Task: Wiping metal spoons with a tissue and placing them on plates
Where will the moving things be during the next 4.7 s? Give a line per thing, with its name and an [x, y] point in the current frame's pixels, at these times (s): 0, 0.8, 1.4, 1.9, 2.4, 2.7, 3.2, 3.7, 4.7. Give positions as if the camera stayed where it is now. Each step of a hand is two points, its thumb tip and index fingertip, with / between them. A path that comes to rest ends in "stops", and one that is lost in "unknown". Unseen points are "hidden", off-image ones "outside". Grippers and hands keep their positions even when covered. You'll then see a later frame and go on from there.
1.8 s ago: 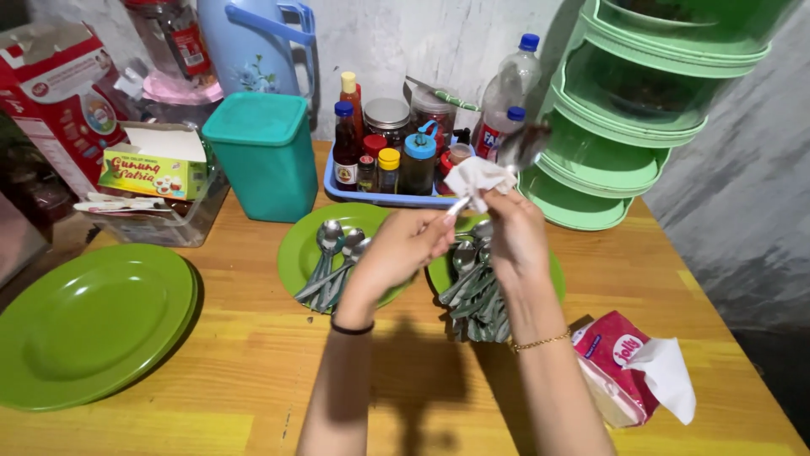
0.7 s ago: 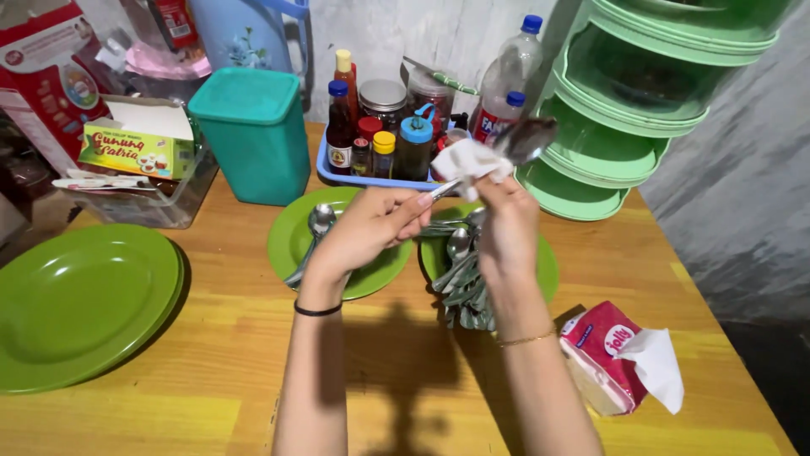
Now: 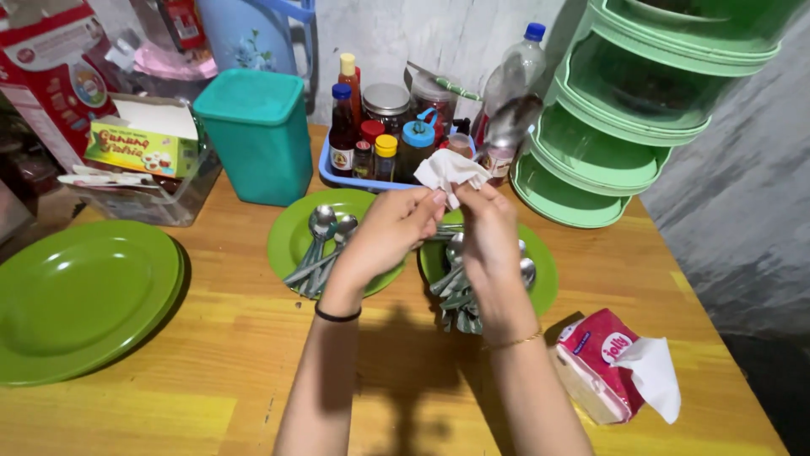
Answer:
white tissue: [451, 172] [460, 187] [416, 242] [419, 246] [423, 225] [415, 231] [438, 236] [481, 168] [487, 167]
metal spoon: [471, 165] [476, 163] [405, 183] [409, 175] [418, 179] [417, 183] [347, 143] [442, 182] [438, 188]
left hand: [440, 193]/[448, 224] [410, 168]/[429, 211] [404, 162]/[416, 161] [429, 185]/[436, 189] [438, 184]/[442, 190] [433, 193]/[437, 192] [361, 149]/[379, 153] [442, 190]/[455, 200] [433, 194]/[441, 212]
right hand: [450, 190]/[449, 180] [463, 199]/[457, 185] [420, 244]/[409, 239] [433, 247]/[420, 241] [428, 222]/[415, 217] [421, 227]/[405, 218] [446, 236]/[431, 227] [488, 181]/[474, 159] [510, 170]/[488, 152]

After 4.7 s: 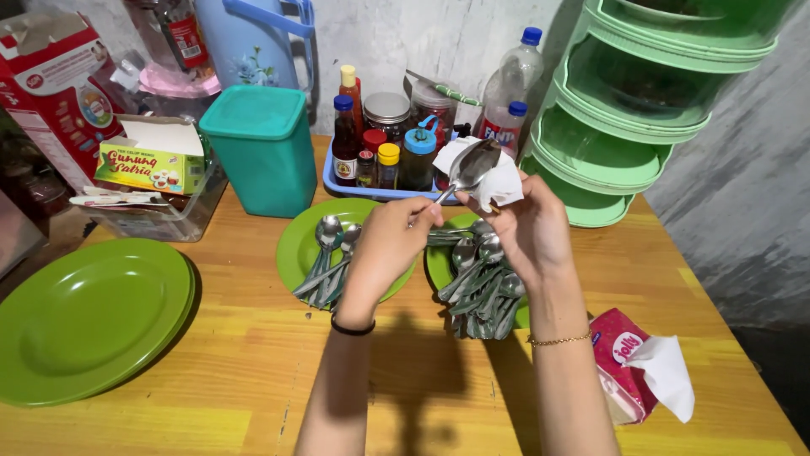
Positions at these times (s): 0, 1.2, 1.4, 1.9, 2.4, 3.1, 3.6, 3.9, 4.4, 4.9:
white tissue: [487, 177] [495, 175] [500, 173] [469, 188] [496, 175] [474, 187] [500, 171] [487, 182] [472, 182] [509, 177]
metal spoon: [439, 200] [439, 208] [443, 209] [450, 202] [438, 210] [453, 199] [444, 214] [449, 210] [444, 204] [461, 215]
left hand: [435, 206]/[443, 223] [435, 210]/[448, 230] [440, 213]/[450, 232] [446, 205]/[458, 222] [434, 213]/[444, 232] [446, 205]/[460, 223] [440, 215]/[451, 229] [451, 210]/[463, 221] [440, 208]/[453, 223] [456, 223]/[462, 243]
right hand: [510, 179]/[487, 162] [505, 182]/[506, 170] [511, 175]/[506, 165] [479, 187]/[475, 182] [507, 177]/[502, 167] [485, 186]/[484, 176] [502, 175]/[507, 164] [476, 171]/[468, 177] [475, 181]/[468, 173] [492, 163]/[496, 168]

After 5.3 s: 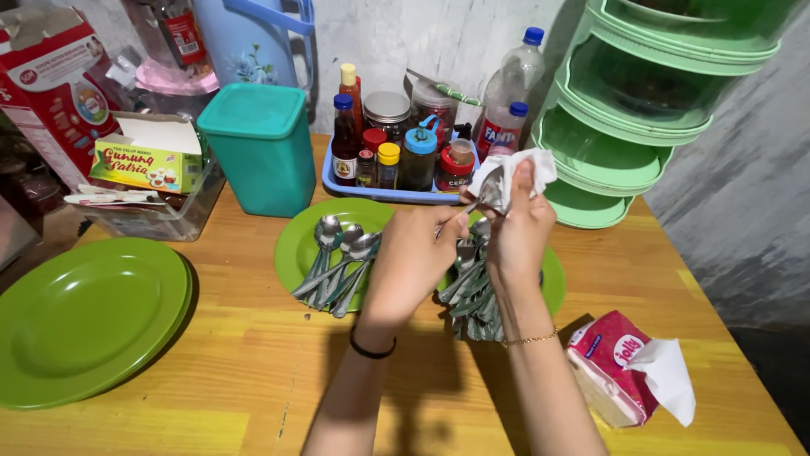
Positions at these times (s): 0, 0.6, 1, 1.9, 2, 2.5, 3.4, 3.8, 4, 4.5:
white tissue: [514, 176] [482, 180] [493, 179] [649, 159] [662, 162] [652, 155] [660, 166] [693, 176] [690, 175] [623, 169]
metal spoon: [462, 213] [451, 205] [458, 210] [317, 239] [308, 247] [313, 249] [323, 259] stops
metal spoon: hidden hidden hidden hidden hidden hidden hidden [443, 266] [441, 267] [442, 210]
left hand: [460, 218]/[469, 236] [449, 211]/[458, 229] [444, 216]/[453, 231] [307, 236]/[312, 246] [295, 244]/[294, 255] [304, 244]/[303, 257] [370, 230]/[375, 248] [454, 263]/[453, 271] [452, 262]/[451, 271] [436, 222]/[444, 222]
right hand: [523, 161]/[492, 167] [479, 175]/[474, 176] [487, 170]/[483, 177] [654, 160]/[653, 135] [666, 166]/[666, 151] [651, 164]/[657, 162] [664, 172]/[670, 175] [695, 184]/[701, 179] [693, 184]/[699, 181] [617, 182]/[627, 162]

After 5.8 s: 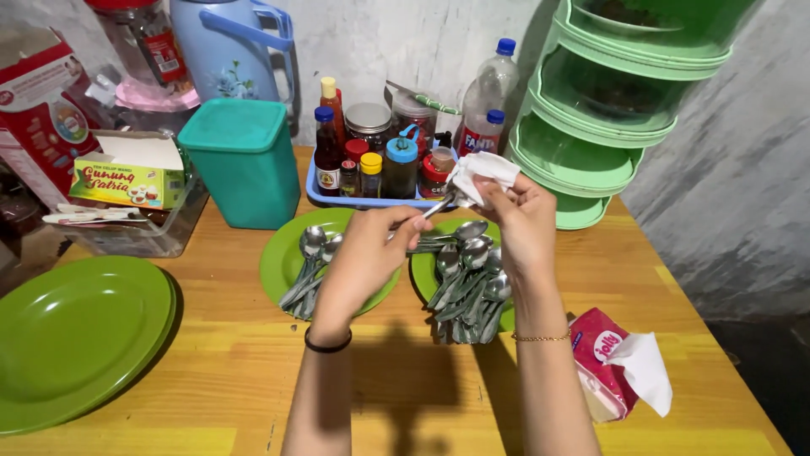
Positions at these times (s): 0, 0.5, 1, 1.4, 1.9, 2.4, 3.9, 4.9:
white tissue: [482, 176] [480, 169] [471, 173] [450, 180] [476, 171] [462, 176] [441, 183] [450, 181]
metal spoon: [430, 212] [457, 198] [418, 210] [426, 204] [422, 210] [414, 211] [439, 190] [453, 183]
left hand: [421, 222]/[431, 238] [446, 209]/[462, 212] [405, 218]/[419, 231] [416, 212]/[433, 217] [412, 218]/[428, 227] [402, 221]/[419, 231] [422, 209]/[436, 222] [416, 212]/[422, 236]
right hand: [481, 181]/[485, 171] [485, 171]/[477, 174] [474, 177]/[474, 170] [456, 177]/[448, 182] [476, 182]/[476, 174] [460, 183]/[461, 176] [440, 182]/[432, 186] [455, 177]/[445, 175]

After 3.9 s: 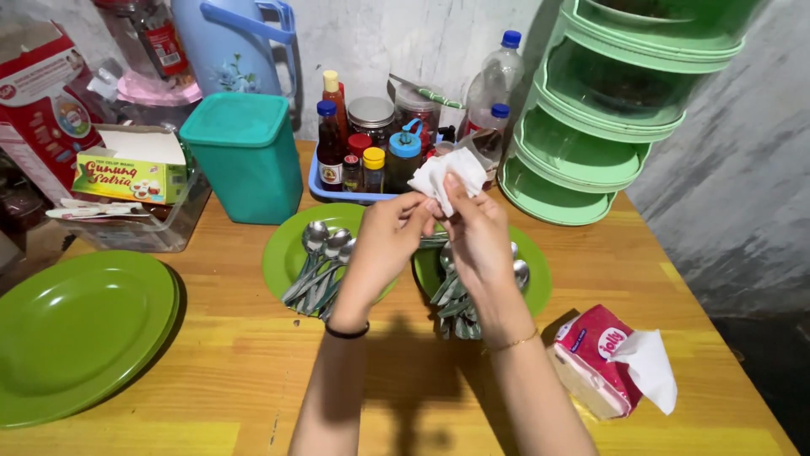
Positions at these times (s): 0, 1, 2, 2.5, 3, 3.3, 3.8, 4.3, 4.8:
white tissue: [448, 177] [457, 176] [452, 185] [398, 241] [398, 234] [403, 245] [397, 241] [434, 227] [443, 197]
metal spoon: [445, 185] [460, 178] [470, 174] [390, 210] [395, 209] [400, 203] [393, 199] [358, 188] [370, 183]
left hand: [428, 204]/[442, 217] [422, 207]/[428, 230] [434, 204]/[440, 230] [394, 187]/[407, 199] [403, 200]/[418, 206] [405, 199]/[425, 206] [403, 184]/[422, 194] [346, 167]/[366, 188] [404, 191]/[396, 204]
right hand: [446, 177]/[439, 181] [462, 172]/[451, 170] [454, 182]/[447, 186] [396, 236]/[390, 235] [400, 236]/[394, 236] [406, 247]/[405, 252] [395, 240]/[391, 243] [438, 234]/[425, 227] [466, 199]/[452, 181]

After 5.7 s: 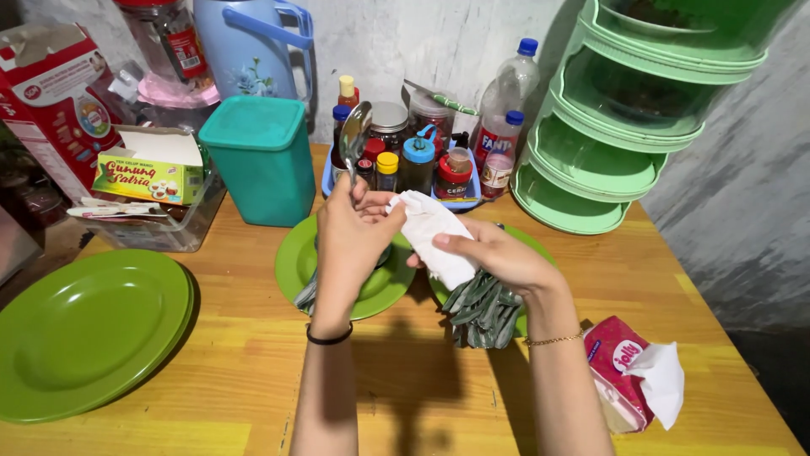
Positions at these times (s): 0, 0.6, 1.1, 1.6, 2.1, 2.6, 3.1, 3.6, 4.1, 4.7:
white tissue: [433, 236] [489, 203] [483, 166] [447, 184] [465, 178] [466, 179] [463, 178] [454, 187] [533, 167] [467, 176]
metal spoon: [352, 187] [391, 204] [412, 210] [413, 213] [417, 210] [418, 210] [411, 218] [418, 212] [415, 212] [401, 221]
left hand: [401, 208]/[368, 202] [429, 206]/[413, 216] [419, 202]/[426, 220] [415, 211]/[427, 221] [420, 206]/[432, 217] [421, 206]/[431, 218] [417, 215]/[430, 227] [420, 208]/[430, 216] [421, 211]/[434, 223] [405, 221]/[412, 241]
right hand: [430, 239]/[418, 242] [480, 201]/[479, 188] [496, 188]/[482, 171] [447, 205]/[427, 199] [467, 215]/[447, 191] [467, 216]/[448, 186] [471, 209]/[458, 190] [458, 209]/[438, 197] [525, 198]/[533, 168] [475, 210]/[460, 180]

